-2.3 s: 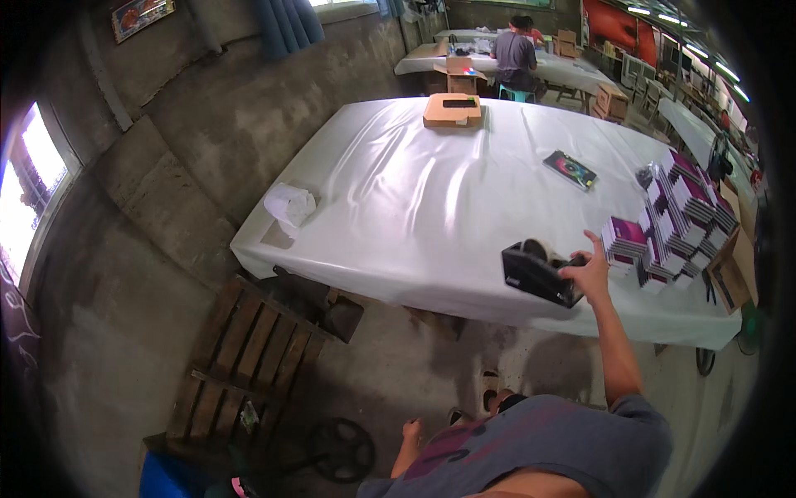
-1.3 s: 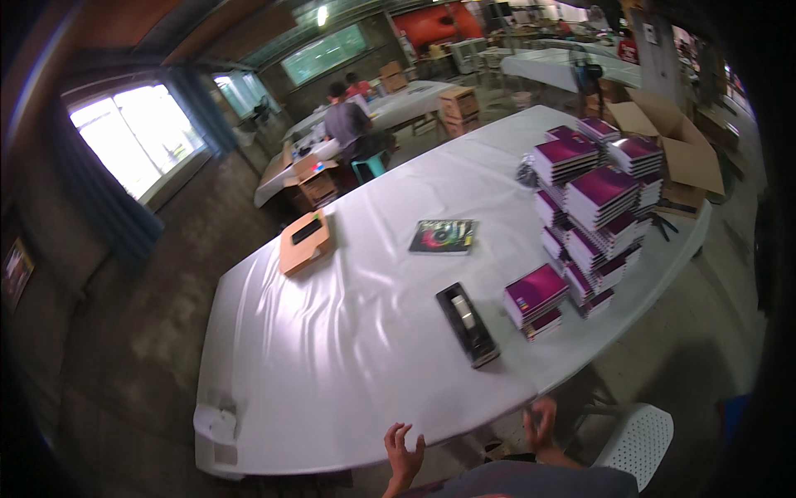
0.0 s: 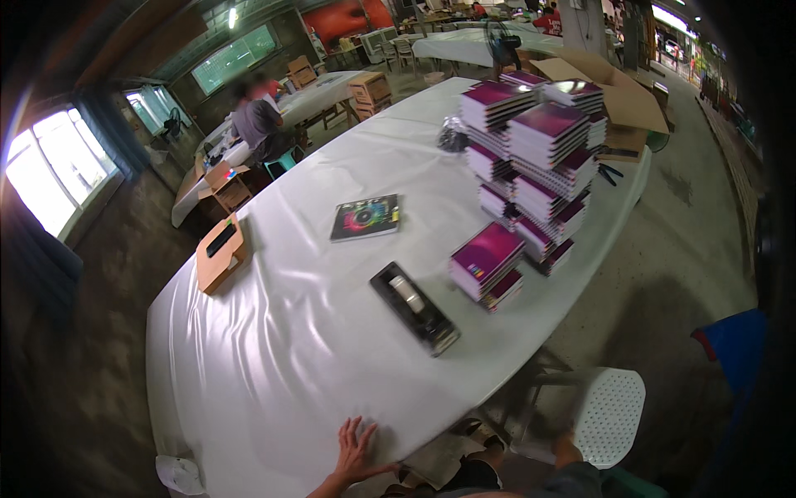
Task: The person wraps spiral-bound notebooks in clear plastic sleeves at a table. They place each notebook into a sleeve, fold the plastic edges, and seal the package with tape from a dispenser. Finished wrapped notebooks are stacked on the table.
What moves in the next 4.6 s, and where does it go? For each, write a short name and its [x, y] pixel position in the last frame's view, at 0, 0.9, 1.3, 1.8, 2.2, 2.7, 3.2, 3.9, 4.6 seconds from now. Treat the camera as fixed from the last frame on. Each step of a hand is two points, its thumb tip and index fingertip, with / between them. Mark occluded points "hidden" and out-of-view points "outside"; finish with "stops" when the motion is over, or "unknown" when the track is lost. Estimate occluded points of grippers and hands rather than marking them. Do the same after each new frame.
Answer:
white perforated plastic stool: [607, 416] [499, 480] [508, 470] [504, 469] [502, 470] [453, 480] hidden hidden hidden
left hand: [396, 466]/[375, 426] [409, 462]/[392, 423] [412, 462]/[397, 423] [413, 462]/[399, 423] [414, 463]/[400, 424] [415, 461]/[403, 423] [411, 450]/[407, 423] [384, 443]/[367, 428] outside
right hand: [549, 447]/[553, 431] [469, 459]/[481, 442] [466, 472]/[462, 457] [450, 460]/[448, 443] [444, 457]/[443, 438] [485, 418]/[504, 403] [414, 423]/[412, 409] [405, 436]/[398, 429] [421, 436]/[406, 439]

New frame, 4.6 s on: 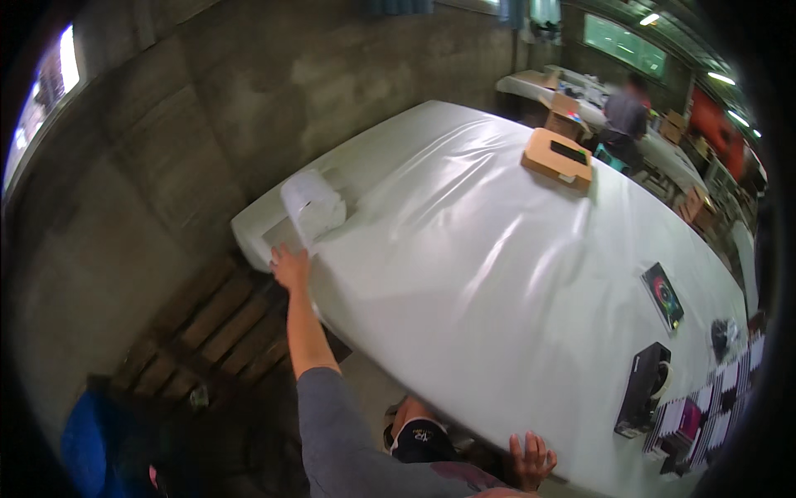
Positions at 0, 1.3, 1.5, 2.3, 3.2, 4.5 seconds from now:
white paper packet: [312, 205] [325, 215] [324, 232] [335, 224] stops
pile of clear plastic sheets: [286, 235] [336, 263] [343, 282] [404, 291] [572, 371] [559, 353]
left hand: [306, 254]/[286, 247] [337, 247]/[335, 250] [358, 262]/[355, 261] [354, 240]/[344, 196] [525, 343]/[509, 292] [548, 394]/[547, 346]
right hand: [521, 448]/[518, 438] [502, 452]/[510, 435] [478, 422]/[489, 398] [436, 290]/[439, 284] [524, 398]/[531, 376] [587, 391]/[595, 383]

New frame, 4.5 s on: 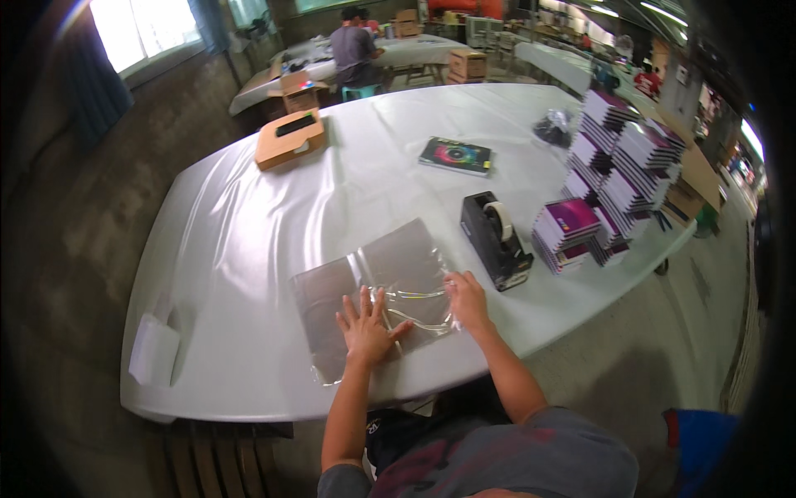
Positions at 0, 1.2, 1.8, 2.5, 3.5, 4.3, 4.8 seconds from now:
pile of clear plastic sheets: [373, 296] [402, 315] stops
bundle of small spiral notebooks: [566, 224] [566, 224] [569, 224] [447, 315] [397, 311] [396, 293] [398, 299]
right hand: [448, 290]/[449, 278] [544, 259]/[555, 219] [553, 237]/[570, 211] [458, 339]/[457, 283] [409, 342]/[415, 285] [403, 296]/[401, 285] [403, 298]/[401, 301]

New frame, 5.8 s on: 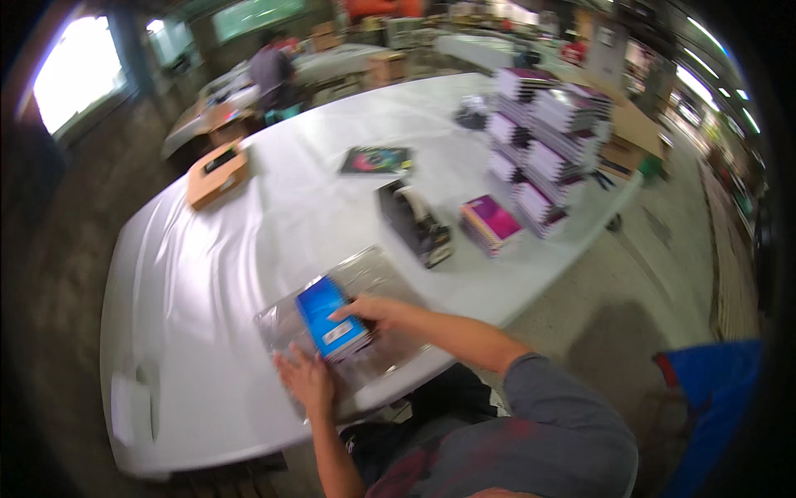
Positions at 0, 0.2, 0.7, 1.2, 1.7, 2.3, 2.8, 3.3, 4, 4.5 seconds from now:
single clear plastic wrapping sheet: hidden hidden [298, 348] [316, 340] [333, 320] [339, 322] [349, 320] [345, 323] [354, 319] [358, 317]
left hand: [318, 358]/[290, 347] [309, 363]/[285, 350] [294, 359]/[277, 336] [319, 358]/[296, 313] [357, 340]/[317, 294] [366, 350]/[309, 291] [349, 359]/[343, 338] [349, 335]/[335, 314] stops
right hand: [331, 319]/[330, 320] [321, 322]/[321, 326] [326, 319]/[326, 323] [326, 323]/[331, 323] [341, 318]/[347, 300] [344, 314]/[359, 283] [345, 316]/[361, 283] [403, 330]/[419, 301] [384, 316]/[397, 279] [401, 291]/[403, 274]

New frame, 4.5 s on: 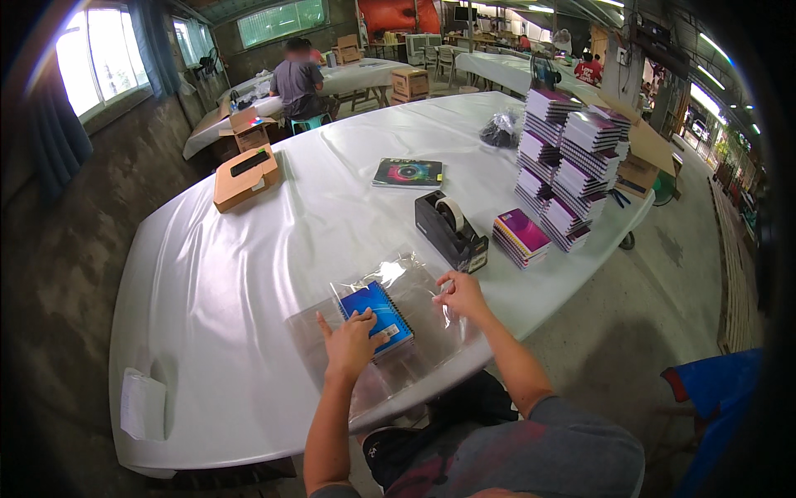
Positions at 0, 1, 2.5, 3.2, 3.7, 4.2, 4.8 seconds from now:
single clear plastic wrapping sheet: [396, 321] [391, 324] [388, 317] [385, 321] [382, 323] stops
right hand: [437, 298]/[439, 282] [437, 293]/[443, 291] [400, 333]/[399, 279] [365, 270]/[354, 252] [394, 309]/[365, 302] [386, 318]/[384, 310] [382, 325]/[333, 293]

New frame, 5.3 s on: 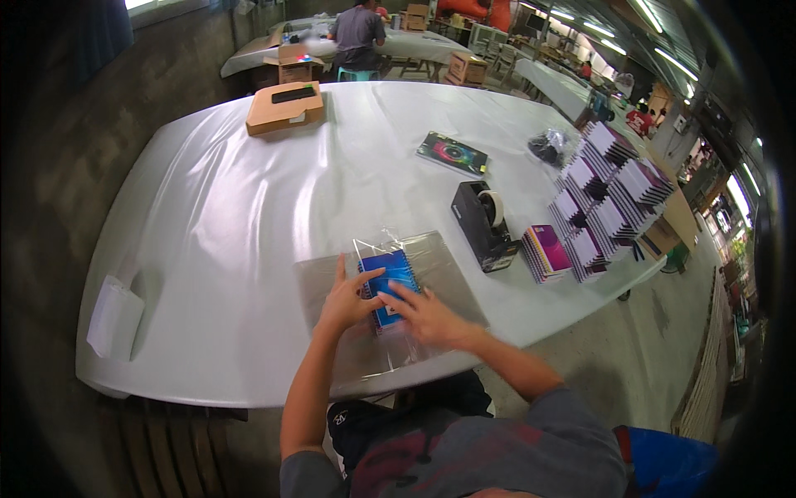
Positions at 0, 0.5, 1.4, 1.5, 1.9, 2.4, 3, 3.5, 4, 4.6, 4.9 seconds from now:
bundle of small spiral notebooks: [391, 289] [390, 287] [386, 292] [386, 292] [388, 289] [391, 289] [390, 288] [389, 288] [387, 309] stops
single clear plastic wrapping sheet: [393, 299] [393, 298] [389, 302] [388, 301] [390, 299] [392, 298] [393, 296] [391, 296] [389, 319] stops
left hand: [385, 301]/[378, 270] [383, 299]/[375, 269] [378, 303]/[370, 274] [378, 303]/[370, 274] [381, 301]/[372, 271] [381, 301]/[373, 271] [380, 301]/[374, 267] [383, 302]/[361, 262] [413, 344]/[343, 301] [377, 347]/[362, 313] [374, 344]/[380, 318]
right hand: [402, 334]/[382, 300] [504, 234]/[505, 243] [502, 236]/[502, 237] [503, 236]/[502, 237] [519, 238]/[517, 238] [511, 261]/[512, 262] [376, 288]/[368, 234] [401, 285]/[411, 238] [393, 333]/[407, 262] [404, 341]/[425, 286] [408, 340]/[415, 294]

